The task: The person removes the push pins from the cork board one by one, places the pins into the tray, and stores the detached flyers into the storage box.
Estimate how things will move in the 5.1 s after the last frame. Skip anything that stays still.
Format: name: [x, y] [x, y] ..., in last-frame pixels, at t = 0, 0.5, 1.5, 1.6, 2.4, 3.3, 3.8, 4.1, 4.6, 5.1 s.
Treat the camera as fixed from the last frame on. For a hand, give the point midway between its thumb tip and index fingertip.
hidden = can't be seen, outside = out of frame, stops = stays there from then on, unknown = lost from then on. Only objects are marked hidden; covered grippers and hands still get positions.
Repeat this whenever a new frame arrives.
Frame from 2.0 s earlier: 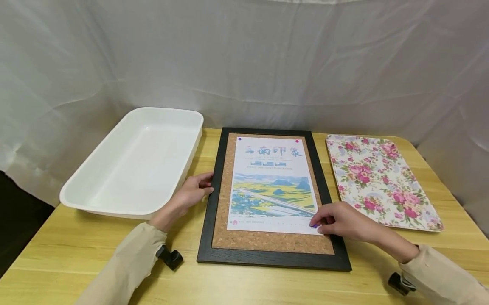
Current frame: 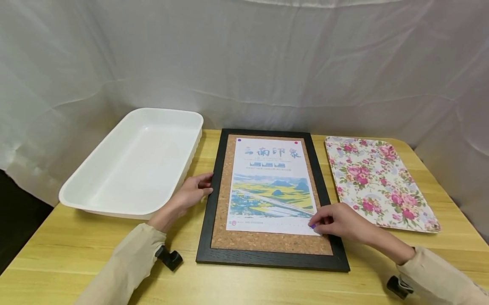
purple push pin: [313, 226] [313, 225] [313, 224] [313, 223] [317, 200] [334, 155] [339, 146] [339, 144] [342, 150] [337, 153]
right hand: [313, 228] [314, 228] [313, 225] [313, 223] [318, 201] [336, 156] [341, 146] [341, 143] [345, 149] [340, 153]

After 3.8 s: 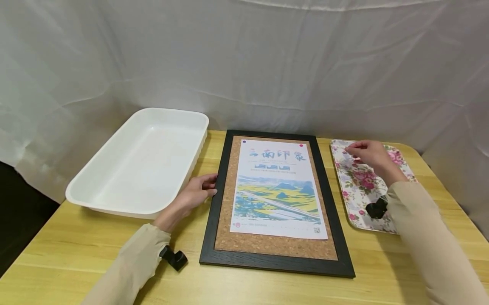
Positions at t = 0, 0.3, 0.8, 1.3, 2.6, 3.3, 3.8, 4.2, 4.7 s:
right hand: [347, 149] [347, 146] [350, 153] [346, 157] [350, 152] [323, 142] [276, 173] [254, 203] [242, 216]

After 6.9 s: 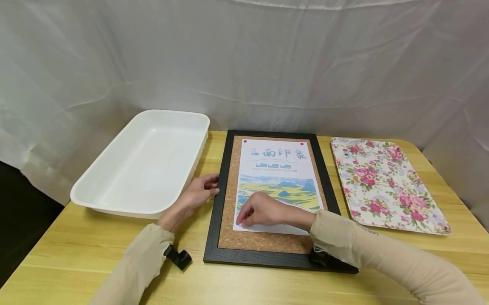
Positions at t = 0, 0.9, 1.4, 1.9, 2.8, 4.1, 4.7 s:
light pink push pin: [240, 223] [240, 224] [240, 223] [239, 224] [238, 225] [252, 204] [275, 173]
right hand: [241, 225] [242, 227] [241, 226] [239, 226] [237, 228] [252, 205] [276, 174]

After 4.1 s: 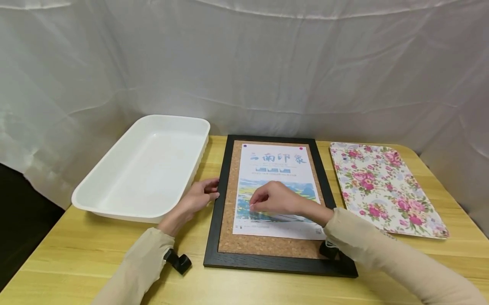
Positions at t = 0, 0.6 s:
light pink push pin: [251, 208] [275, 177]
right hand: [252, 209] [275, 177]

